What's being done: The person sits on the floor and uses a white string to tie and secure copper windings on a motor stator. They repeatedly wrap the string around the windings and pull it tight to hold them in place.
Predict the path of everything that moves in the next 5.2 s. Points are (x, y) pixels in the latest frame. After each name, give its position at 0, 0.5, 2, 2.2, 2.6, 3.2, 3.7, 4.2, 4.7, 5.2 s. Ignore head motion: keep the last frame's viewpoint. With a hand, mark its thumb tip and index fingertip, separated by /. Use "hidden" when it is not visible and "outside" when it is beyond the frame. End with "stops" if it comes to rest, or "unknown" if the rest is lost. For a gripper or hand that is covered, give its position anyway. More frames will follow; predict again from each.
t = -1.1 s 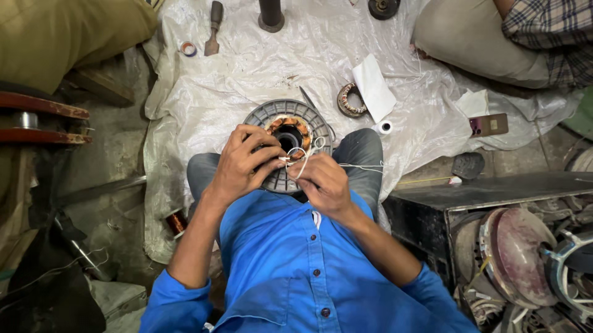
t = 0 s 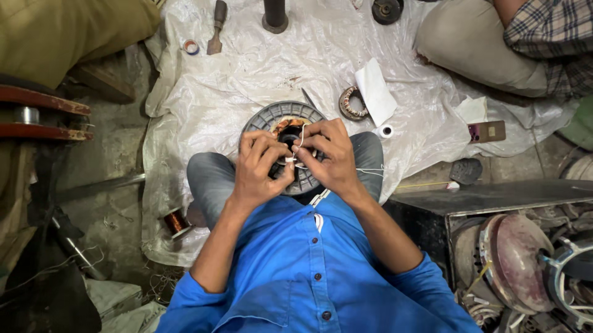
copper-wound motor stator: (290, 139) (290, 138) (292, 141) (292, 144) (294, 154) (295, 157) (295, 153) stops
white string: (301, 153) (299, 150) (302, 178) (300, 180) (295, 191) (293, 194) (284, 209) (292, 197) (322, 209) (330, 191)
left hand: (289, 163)/(286, 153) (289, 165)/(290, 153) (290, 163)/(288, 154) (289, 167)/(288, 158) (289, 178)/(289, 166) (286, 177)/(286, 166) (285, 193)/(294, 183) (306, 232)/(316, 221) (308, 231)/(310, 224) (296, 216)/(300, 208)
right hand: (296, 151)/(300, 144) (297, 149)/(301, 140) (305, 188)/(309, 179) (308, 195)/(309, 187) (301, 208)/(299, 202) (294, 209)/(287, 203) (286, 235)/(284, 227) (336, 165)/(334, 159) (333, 168)/(333, 155) (361, 155)/(360, 150)

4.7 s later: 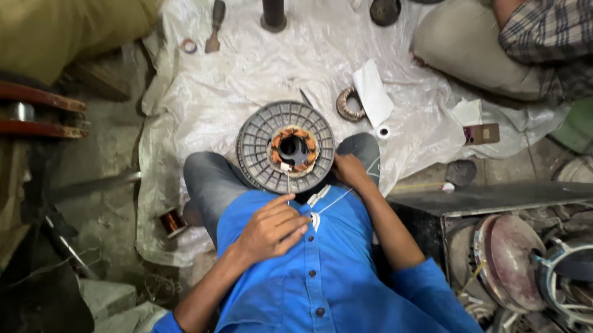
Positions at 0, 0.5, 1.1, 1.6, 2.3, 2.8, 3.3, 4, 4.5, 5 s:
white string: (320, 209) (328, 191) (309, 189) (300, 165) (302, 166) (302, 167) (299, 176) (286, 186) (295, 197) (352, 230)
left hand: (306, 230)/(308, 223) (294, 215)/(298, 206) (298, 196)/(299, 187) (286, 179)/(280, 154) (286, 180)/(280, 159) (285, 181)/(279, 165) (286, 186)/(282, 177) (278, 191)/(275, 186) (298, 258)/(297, 254) (325, 261)/(320, 246)
right hand: (330, 169)/(331, 156) (359, 156)/(358, 151) (318, 187)/(322, 178) (314, 161)/(316, 158) (314, 157)/(318, 157) (315, 157)/(319, 155) (314, 168)/(318, 167) (307, 163)/(308, 144) (317, 219)/(312, 203) (452, 180)/(435, 183)

